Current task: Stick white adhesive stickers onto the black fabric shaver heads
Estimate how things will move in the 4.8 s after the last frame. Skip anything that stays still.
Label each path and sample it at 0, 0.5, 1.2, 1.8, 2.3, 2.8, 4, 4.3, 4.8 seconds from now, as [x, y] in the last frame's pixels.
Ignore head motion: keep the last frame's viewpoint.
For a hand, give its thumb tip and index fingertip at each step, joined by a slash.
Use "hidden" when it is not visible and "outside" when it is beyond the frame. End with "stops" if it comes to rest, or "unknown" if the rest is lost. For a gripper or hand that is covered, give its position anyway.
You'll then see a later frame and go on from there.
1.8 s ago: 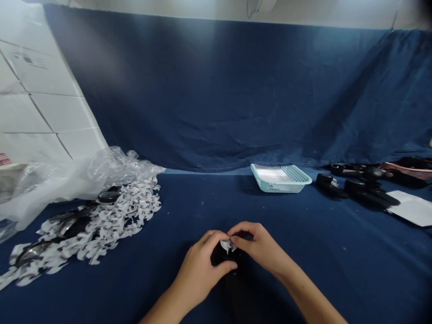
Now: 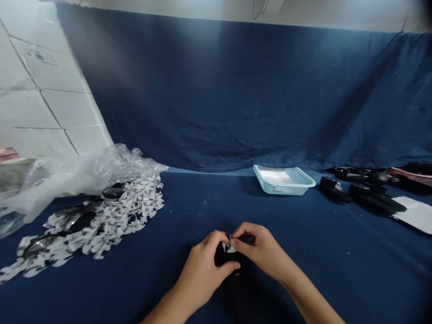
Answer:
left hand: [233, 265]/[231, 246] [234, 266]/[231, 244] [233, 267]/[234, 244] [233, 267]/[230, 251] [234, 266]/[230, 248] [236, 268]/[230, 251] [235, 268]/[232, 240] [236, 271]/[231, 241] [236, 273]/[231, 241]
right hand: [233, 241]/[232, 243] [235, 237]/[234, 245] [238, 251]/[233, 256] [238, 246]/[231, 247] [236, 239]/[230, 245] [238, 246]/[230, 247] [229, 256]/[225, 252] [235, 239]/[233, 250] [240, 231]/[236, 248]

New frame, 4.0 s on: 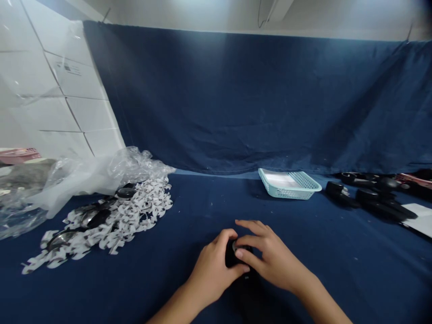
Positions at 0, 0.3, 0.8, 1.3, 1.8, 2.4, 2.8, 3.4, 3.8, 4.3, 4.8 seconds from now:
black fabric shaver body: [246, 282] [246, 281] [245, 281] [245, 282] [246, 281] [246, 283] [247, 284] [245, 283] [233, 253] [236, 253] [236, 264]
small white blade piece: [241, 248] [241, 248] [241, 249] [238, 250] [241, 248] [243, 253] [244, 252] [241, 250] [228, 229] stops
left hand: [244, 267]/[240, 239] [244, 270]/[239, 240] [245, 271]/[239, 240] [245, 271]/[238, 241] [245, 270]/[239, 240] [246, 273]/[241, 255] [248, 271]/[241, 260] [246, 271]/[238, 243] [232, 236]/[222, 222] [226, 228]/[225, 218] [220, 228]/[227, 219]
right hand: [238, 254]/[234, 251] [243, 238]/[241, 249] [248, 231]/[244, 247] [242, 244]/[237, 253] [245, 232]/[241, 245] [243, 234]/[240, 248] [244, 234]/[247, 255] [249, 236]/[243, 237] [240, 232]/[230, 231] [241, 233]/[231, 227] [241, 235]/[231, 225]

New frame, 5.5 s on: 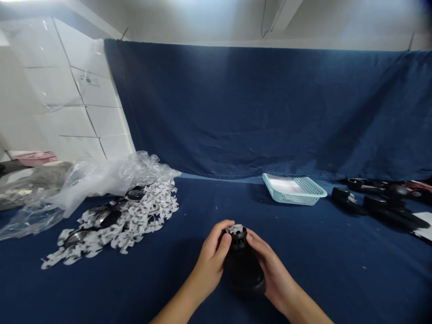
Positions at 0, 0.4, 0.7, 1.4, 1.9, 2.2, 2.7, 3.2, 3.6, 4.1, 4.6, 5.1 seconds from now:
black fabric shaver body: [243, 265] [246, 265] [245, 268] [256, 254] [253, 247] [252, 244] [257, 233] [257, 235] [255, 238] [249, 244] [256, 241] [259, 242]
small white blade piece: [236, 229] [237, 231] [236, 231] [243, 225] [244, 220] [243, 219] [255, 213] [254, 215] [252, 218] [246, 221] [253, 217] [253, 217]
round black shaver cap with metal mesh: [135, 194] [135, 194] [135, 194] [135, 194] [133, 194] [132, 192] [179, 191] [232, 209] [234, 212] [230, 210] [234, 227] [235, 231]
left hand: [229, 233]/[234, 224] [230, 234]/[237, 230] [230, 234]/[236, 227] [188, 220]/[193, 217] [135, 198]/[132, 189] [138, 193]/[133, 188] [188, 194]/[179, 181] [239, 210]/[235, 205] [236, 212]/[235, 210] [228, 210]/[231, 205] [238, 235]/[244, 219] [239, 241]/[245, 218]
right hand: [246, 236]/[237, 227] [247, 236]/[239, 230] [246, 235]/[237, 227] [251, 227]/[243, 225] [251, 224]/[243, 233] [251, 223]/[243, 230] [258, 220]/[252, 221] [259, 223]/[255, 221] [257, 226]/[251, 224] [252, 229]/[249, 226] [259, 225]/[254, 222] [260, 225]/[255, 221]

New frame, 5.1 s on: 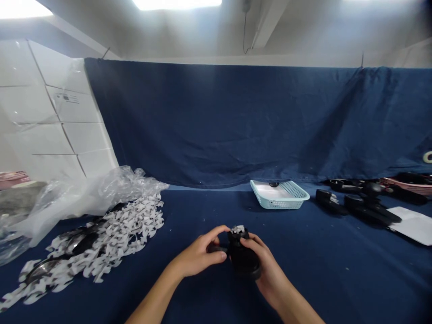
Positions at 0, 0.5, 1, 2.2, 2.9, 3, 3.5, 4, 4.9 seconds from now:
black fabric shaver body: [243, 256] [245, 258] [235, 270] [240, 245] [238, 241] [238, 243] [227, 256] stops
small white blade piece: [238, 229] [238, 230] [228, 238] hidden hidden hidden hidden hidden hidden
round black shaver cap with metal mesh: [218, 247] [218, 249] [215, 228] [222, 236] hidden hidden hidden hidden hidden
left hand: [225, 257]/[231, 231] [225, 259]/[232, 235] [219, 234]/[222, 220] [227, 235]/[230, 228] [225, 230]/[231, 238] [222, 227]/[229, 244] [222, 230]/[224, 257] [221, 228]/[220, 259] [214, 230]/[219, 247]
right hand: [244, 238]/[240, 234] [243, 239]/[242, 234] [232, 248]/[234, 238] [241, 253]/[236, 229] [237, 241]/[236, 228] [234, 248]/[237, 226] [242, 267]/[217, 252] [235, 269]/[219, 244] [228, 267]/[228, 237]

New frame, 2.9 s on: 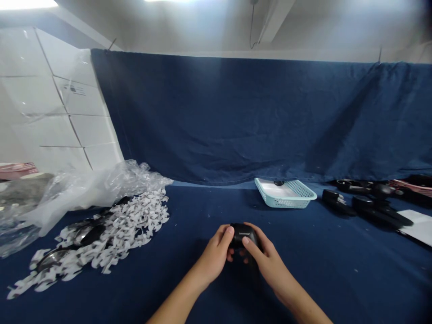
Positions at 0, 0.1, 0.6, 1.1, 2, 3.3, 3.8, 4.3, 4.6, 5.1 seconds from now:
black fabric shaver body: [245, 238] [245, 239] [234, 252] [233, 252] [237, 251] [259, 269] [256, 261] stops
left hand: [232, 227]/[237, 234] [229, 223]/[236, 241] [228, 226]/[230, 253] [227, 224]/[226, 255] [222, 226]/[227, 243] [241, 246]/[248, 230] [241, 243]/[236, 233] [233, 230]/[234, 229] [232, 226]/[236, 230] [234, 230]/[235, 237]
right hand: [244, 238]/[243, 225] [242, 245]/[244, 223] [248, 264]/[225, 247] [242, 266]/[227, 240] [236, 263]/[236, 234] [252, 232]/[241, 247] [247, 232]/[246, 232] stops

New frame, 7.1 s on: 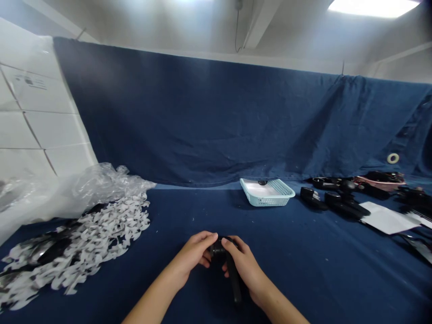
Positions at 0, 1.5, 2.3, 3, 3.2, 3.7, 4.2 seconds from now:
black fabric shaver body: [232, 268] [234, 272] [239, 275] [240, 301] [238, 293] [233, 255] [221, 251]
round black shaver cap with metal mesh: [215, 248] [217, 244] [218, 242] [214, 261] [215, 251] [226, 229] [227, 230]
left hand: [220, 234]/[219, 243] [220, 240]/[219, 237] [228, 250]/[222, 229] [232, 294]/[230, 252] [233, 275]/[229, 237] [248, 292]/[240, 249] [225, 265]/[221, 232]
right hand: [223, 238]/[221, 242] [225, 236]/[222, 240] [231, 234]/[217, 254] [221, 252]/[207, 270] [223, 243]/[205, 264] [242, 230]/[235, 221] [238, 230]/[222, 229]

